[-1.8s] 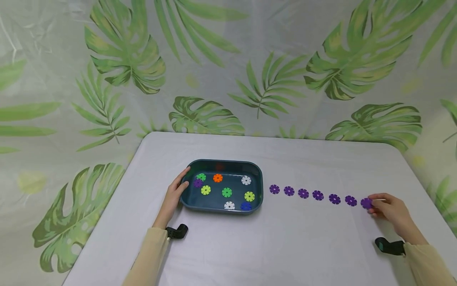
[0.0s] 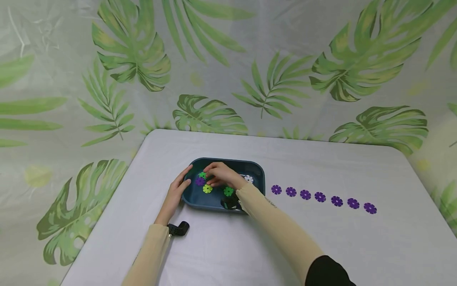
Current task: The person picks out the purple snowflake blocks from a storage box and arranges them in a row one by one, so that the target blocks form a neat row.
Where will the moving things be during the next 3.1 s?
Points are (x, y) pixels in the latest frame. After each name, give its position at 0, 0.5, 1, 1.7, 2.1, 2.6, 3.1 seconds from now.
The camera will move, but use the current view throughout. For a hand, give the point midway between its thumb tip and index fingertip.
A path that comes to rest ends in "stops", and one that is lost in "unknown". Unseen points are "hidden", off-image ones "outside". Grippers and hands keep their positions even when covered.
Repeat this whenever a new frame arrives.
purple snowflake block: (200, 182) (200, 182) (198, 185) (201, 184) (213, 174) (259, 170) hidden
right hand: (208, 172) (203, 175) (201, 178) (204, 179) (217, 169) (261, 165) unknown

